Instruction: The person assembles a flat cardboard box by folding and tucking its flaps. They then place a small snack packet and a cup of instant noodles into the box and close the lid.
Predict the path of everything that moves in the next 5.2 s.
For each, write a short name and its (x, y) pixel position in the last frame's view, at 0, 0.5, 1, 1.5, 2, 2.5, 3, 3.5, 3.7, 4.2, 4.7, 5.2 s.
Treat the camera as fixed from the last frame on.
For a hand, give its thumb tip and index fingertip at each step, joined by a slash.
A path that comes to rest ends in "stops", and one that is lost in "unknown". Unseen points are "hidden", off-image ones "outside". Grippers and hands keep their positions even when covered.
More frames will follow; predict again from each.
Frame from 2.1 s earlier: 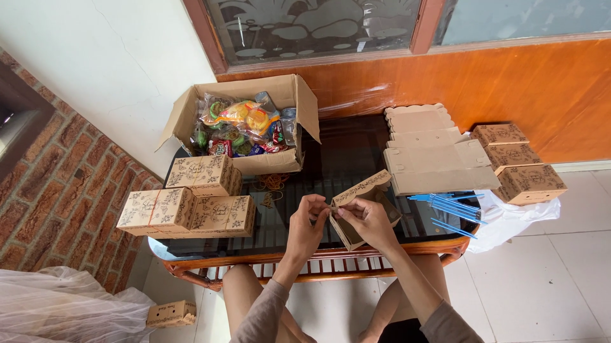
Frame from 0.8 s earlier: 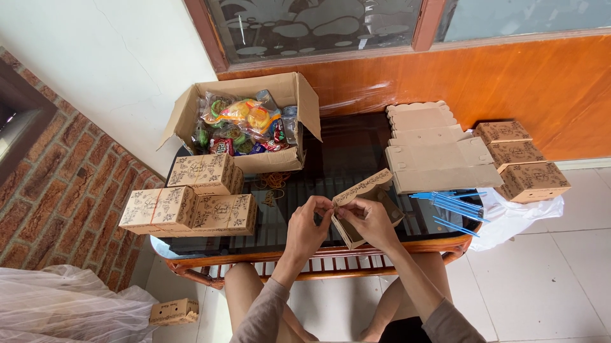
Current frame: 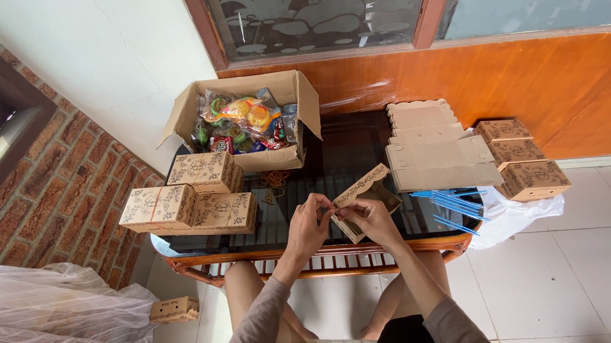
small printed cardboard snack box: (367, 201) (367, 200) (366, 200) (364, 201) (364, 203) (358, 210) (349, 219) (347, 222) (344, 222) (344, 210) (346, 218) (348, 217)
left hand: (332, 212)/(329, 207) (331, 214)/(327, 206) (332, 216)/(328, 207) (335, 215)/(335, 206) (337, 218)/(345, 197) (339, 213)/(332, 193) (340, 210)/(339, 212) (340, 210)/(337, 205) (334, 211)/(330, 204) (335, 208)/(326, 200) (334, 205)/(333, 204) (328, 205)/(328, 201)
right hand: (337, 212)/(334, 209) (338, 213)/(335, 208) (338, 214)/(335, 210) (337, 210)/(335, 210) (342, 207)/(342, 203) (369, 201)/(374, 188) (356, 217)/(352, 208) (362, 210)/(354, 207) (365, 210)/(358, 205) (365, 210)/(361, 192) (367, 204)/(364, 200) (368, 204)/(364, 198)

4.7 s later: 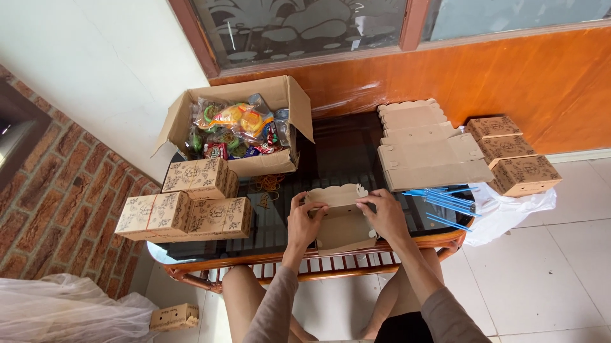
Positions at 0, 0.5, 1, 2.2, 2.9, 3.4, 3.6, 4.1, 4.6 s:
small printed cardboard snack box: (341, 220) (342, 219) (339, 205) stops
clear sealed plastic cup: (283, 126) (283, 126) (283, 126) (283, 115) (269, 122) (331, 191) (347, 205) (353, 209) (355, 211)
left hand: (326, 207)/(326, 206) (321, 207)/(320, 204) (277, 189)/(281, 188) (278, 114)/(279, 112) (268, 126)/(258, 127) (339, 183)/(319, 180) (349, 193)/(333, 195) (352, 197)/(339, 200) (360, 203)/(343, 203)
right hand: (359, 205)/(356, 201) (360, 205)/(356, 199) (364, 194)/(346, 174) (268, 111)/(292, 115) (255, 114)/(277, 115) (346, 180)/(346, 166) (354, 201)/(361, 180) (358, 196)/(364, 182) (367, 196)/(369, 187)

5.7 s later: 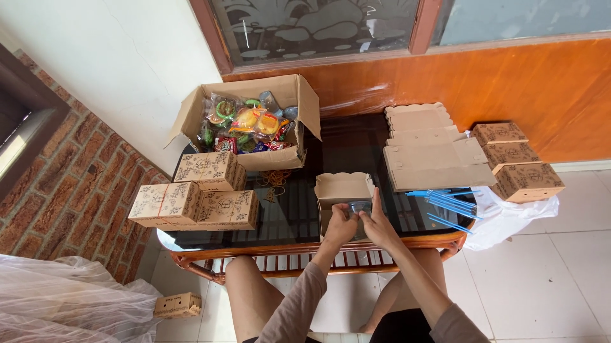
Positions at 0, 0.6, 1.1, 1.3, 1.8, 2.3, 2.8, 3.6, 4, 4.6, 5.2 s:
yellow cake in clear and orange wrapper: (246, 119) (246, 119) (245, 119) (256, 123) (262, 130) (290, 156) (331, 204) (343, 212) (338, 209) (339, 213) (335, 217)
left hand: (359, 214)/(348, 209) (323, 190)/(327, 187) (238, 122)/(241, 122) (242, 123)/(240, 108) (253, 142)/(254, 124) (280, 157)/(270, 152) (315, 205)/(316, 197) (321, 205)/(305, 187) (337, 218)/(320, 193) (331, 214)/(318, 195) (321, 225)/(326, 211)
right hand: (361, 213)/(377, 187) (352, 191)/(340, 169) (258, 137)/(258, 125) (249, 121)/(258, 117) (250, 125)/(259, 119) (285, 157)/(286, 143) (325, 223)/(340, 190) (341, 228)/(357, 193) (341, 215)/(348, 207) (343, 225)/(349, 206) (343, 235)/(341, 217)

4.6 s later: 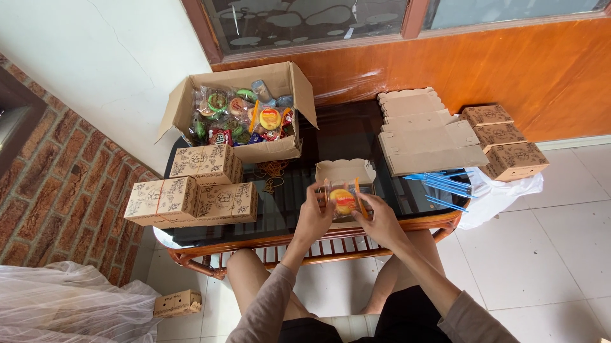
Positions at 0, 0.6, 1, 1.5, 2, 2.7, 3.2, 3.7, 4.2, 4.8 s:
red Pilus snack packet: (220, 137) (220, 137) (220, 137) (220, 137) (220, 137) (222, 136) (227, 140) (237, 126) (304, 184) (354, 203)
left hand: (339, 202)/(324, 184) (328, 214)/(332, 200) (333, 218)/(331, 202) (332, 219)/(334, 200) (334, 215)/(330, 195) (224, 137)/(228, 129) (215, 135)/(217, 133) (228, 119)/(227, 120) (296, 171)/(298, 171) (333, 209)/(331, 192)
right hand: (352, 213)/(355, 193) (351, 222)/(348, 205) (342, 223)/(338, 203) (339, 220)/(337, 203) (335, 209)/(333, 197) (242, 140)/(239, 133) (219, 142)/(227, 139) (229, 123)/(229, 117) (304, 171)/(302, 166) (362, 207)/(365, 191)

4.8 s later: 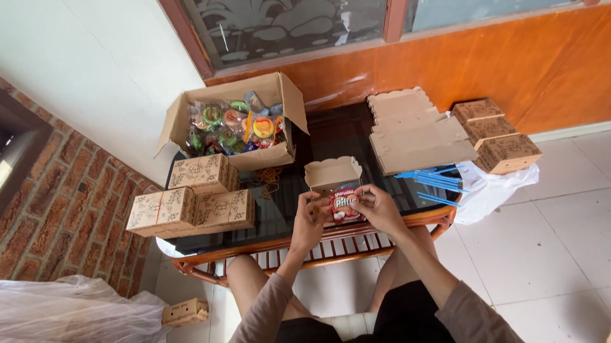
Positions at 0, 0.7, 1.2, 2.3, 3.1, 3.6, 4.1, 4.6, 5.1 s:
red Pilus snack packet: (346, 204) (338, 199) (327, 197) (326, 201) stops
blue drinking straw: (439, 199) (439, 199) (439, 199) (439, 199) (439, 199) (439, 199) (438, 197) (437, 194) (369, 191)
left hand: (322, 211)/(320, 195) (330, 213)/(327, 194) (320, 208)/(318, 194) (323, 222)/(324, 210) (421, 205)/(414, 187) (424, 195)/(422, 187) (425, 196)/(424, 187) (426, 189)/(422, 180) (358, 202)/(349, 190)
right hand: (351, 207)/(353, 192) (344, 209)/(348, 189) (334, 216)/(333, 195) (332, 230)/(329, 206) (480, 190)/(475, 185) (474, 204)/(472, 204) (467, 204)/(465, 204) (463, 201)/(458, 198) (394, 195)/(387, 184)

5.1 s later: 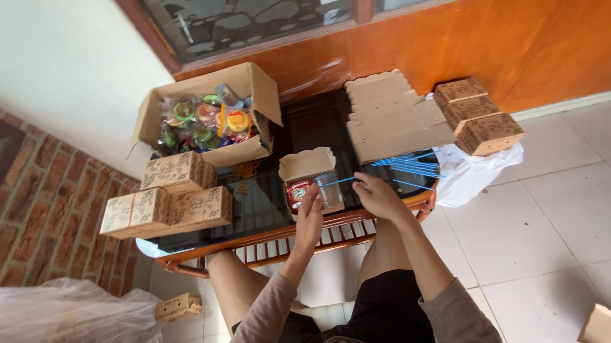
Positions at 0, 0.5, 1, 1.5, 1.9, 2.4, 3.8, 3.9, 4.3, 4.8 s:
small printed cardboard snack box: (311, 182) (311, 182) (311, 182) (311, 182) (311, 184) (311, 188) (312, 195) stops
blue drinking straw: (337, 182) (314, 204) (314, 206) hidden hidden hidden hidden hidden hidden hidden
left hand: (319, 195)/(314, 183) (299, 223)/(293, 205) (298, 224)/(292, 207) (290, 217)/(285, 200) (279, 178)/(281, 182) (281, 180)/(285, 173) (293, 221)/(285, 195) (293, 221)/(284, 198) (292, 217)/(286, 200) (295, 218)/(288, 208)
right hand: (356, 186)/(352, 174) (326, 216)/(329, 198) (328, 213)/(327, 194) (330, 201)/(333, 185) (313, 171)/(331, 166) (326, 165)/(327, 157) (337, 212)/(321, 182) (337, 206)/(323, 184) (337, 205)/(325, 185) (326, 206)/(326, 189)

